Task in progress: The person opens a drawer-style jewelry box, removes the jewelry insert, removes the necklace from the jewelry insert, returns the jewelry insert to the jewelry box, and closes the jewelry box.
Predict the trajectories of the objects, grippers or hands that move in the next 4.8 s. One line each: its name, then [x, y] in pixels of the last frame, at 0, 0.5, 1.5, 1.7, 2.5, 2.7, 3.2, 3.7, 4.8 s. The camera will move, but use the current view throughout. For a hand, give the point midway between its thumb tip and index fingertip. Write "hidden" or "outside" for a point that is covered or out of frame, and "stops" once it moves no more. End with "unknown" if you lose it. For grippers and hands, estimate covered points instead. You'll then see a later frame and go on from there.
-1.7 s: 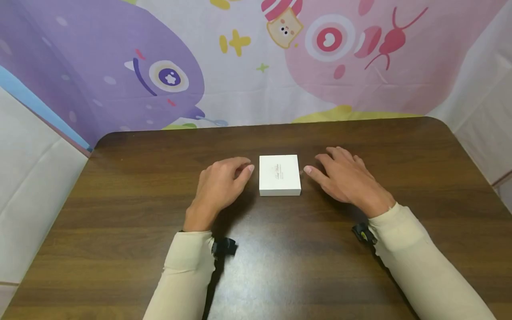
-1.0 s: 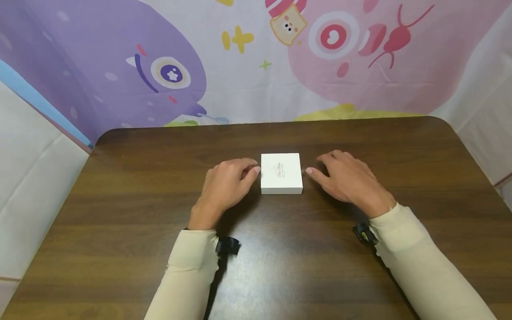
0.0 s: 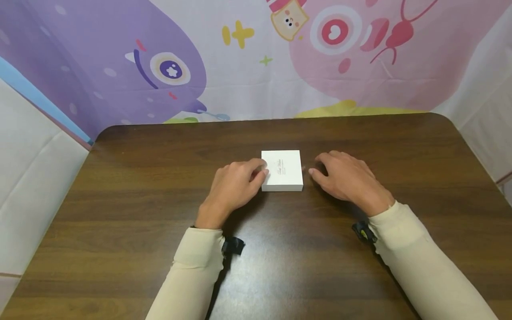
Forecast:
right hand: [309, 166] [307, 168] [301, 169] [302, 168] [301, 171] stops

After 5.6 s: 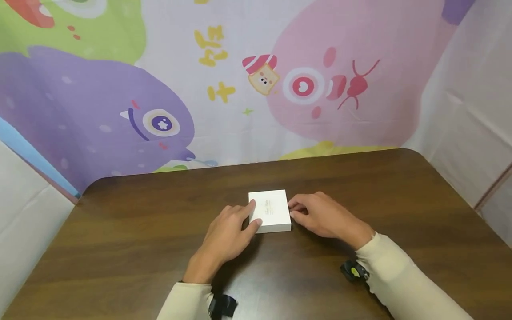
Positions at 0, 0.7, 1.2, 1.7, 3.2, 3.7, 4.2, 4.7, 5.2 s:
right hand: [285, 207] [286, 208] [289, 206] [286, 209] [288, 211] [290, 210] [291, 208] [294, 208] [298, 207]

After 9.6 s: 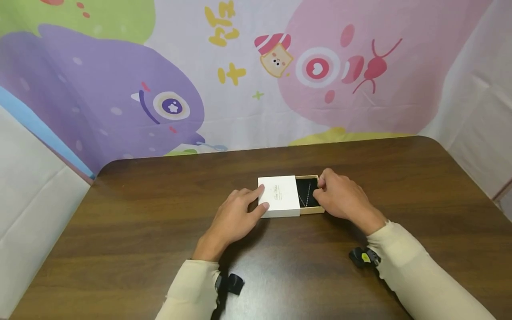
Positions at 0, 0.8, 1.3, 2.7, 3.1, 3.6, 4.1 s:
right hand: [314, 187] [316, 190] [316, 190] [320, 188] [322, 188] [320, 191] [320, 197]

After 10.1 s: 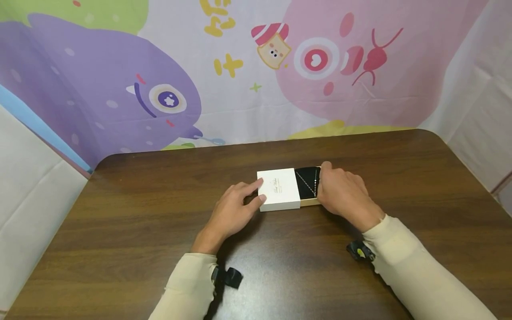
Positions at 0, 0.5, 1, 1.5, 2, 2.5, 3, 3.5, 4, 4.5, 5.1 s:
right hand: [320, 178] [321, 179] [320, 178] [319, 177] [317, 178] [311, 177] [308, 175] [310, 167] [308, 166] [309, 166] [312, 165]

